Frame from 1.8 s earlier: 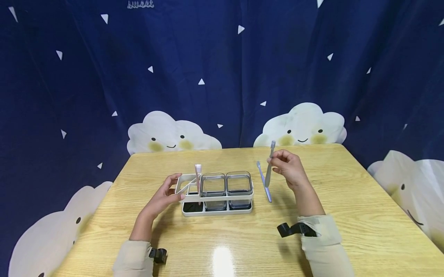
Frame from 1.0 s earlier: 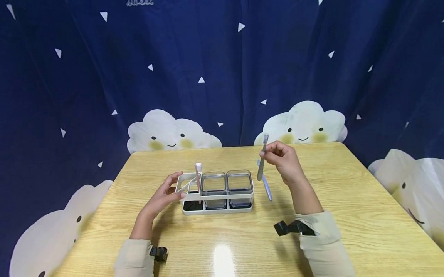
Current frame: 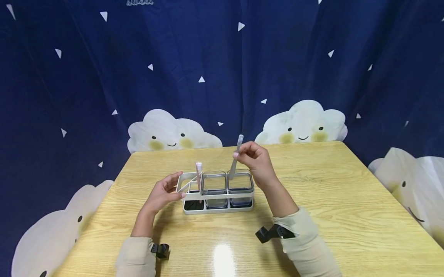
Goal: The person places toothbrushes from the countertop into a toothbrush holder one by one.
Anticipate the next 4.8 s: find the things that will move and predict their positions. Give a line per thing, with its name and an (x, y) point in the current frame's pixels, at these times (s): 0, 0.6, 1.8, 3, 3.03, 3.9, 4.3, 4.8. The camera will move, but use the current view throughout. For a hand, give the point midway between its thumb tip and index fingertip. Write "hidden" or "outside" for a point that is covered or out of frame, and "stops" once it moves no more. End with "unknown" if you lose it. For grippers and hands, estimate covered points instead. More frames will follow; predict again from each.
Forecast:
gray toothbrush: (236, 157) (222, 161) (206, 167) (200, 179) (200, 180) (198, 187) stops
right hand: (239, 154) (225, 157) (211, 161) (202, 174) (202, 175) (200, 184) stops

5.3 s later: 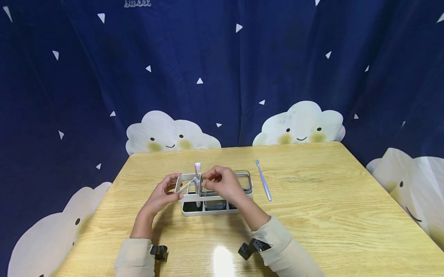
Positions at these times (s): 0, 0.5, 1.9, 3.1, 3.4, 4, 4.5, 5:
right hand: (206, 181) (213, 177) (235, 171) (251, 165) (255, 164) (260, 165) stops

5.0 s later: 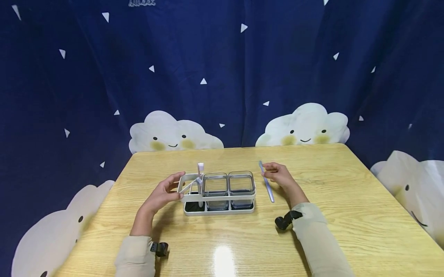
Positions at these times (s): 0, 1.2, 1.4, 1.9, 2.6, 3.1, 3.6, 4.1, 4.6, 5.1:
light blue toothbrush: (266, 182) (267, 181) (267, 181) (268, 181) (268, 180) (268, 180) (271, 179) (271, 176) (270, 173) (269, 169)
right hand: (265, 169) (263, 172) (263, 173) (263, 174) (264, 172) (266, 171) (270, 170) (271, 165) (271, 162) (269, 160)

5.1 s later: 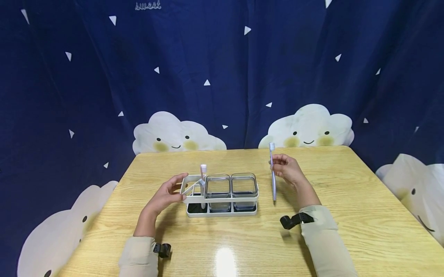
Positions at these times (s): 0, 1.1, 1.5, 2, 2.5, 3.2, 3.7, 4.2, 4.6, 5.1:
light blue toothbrush: (273, 172) (268, 167) (268, 165) (266, 162) (261, 156) (253, 148) (241, 151) (231, 154) (223, 158) (212, 162)
right hand: (272, 163) (270, 160) (270, 159) (268, 154) (263, 150) (255, 144) (244, 146) (234, 149) (226, 153) (216, 156)

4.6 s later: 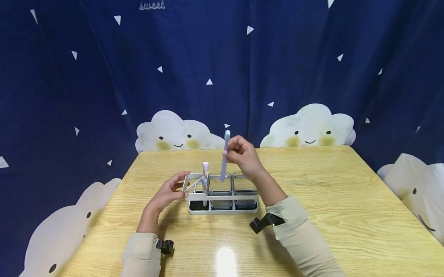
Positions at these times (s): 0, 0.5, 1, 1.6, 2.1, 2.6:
light blue toothbrush: (225, 156) (214, 160) (210, 165) (207, 170) (204, 177) (203, 182)
right hand: (228, 151) (218, 155) (215, 160) (212, 165) (208, 171) (207, 175)

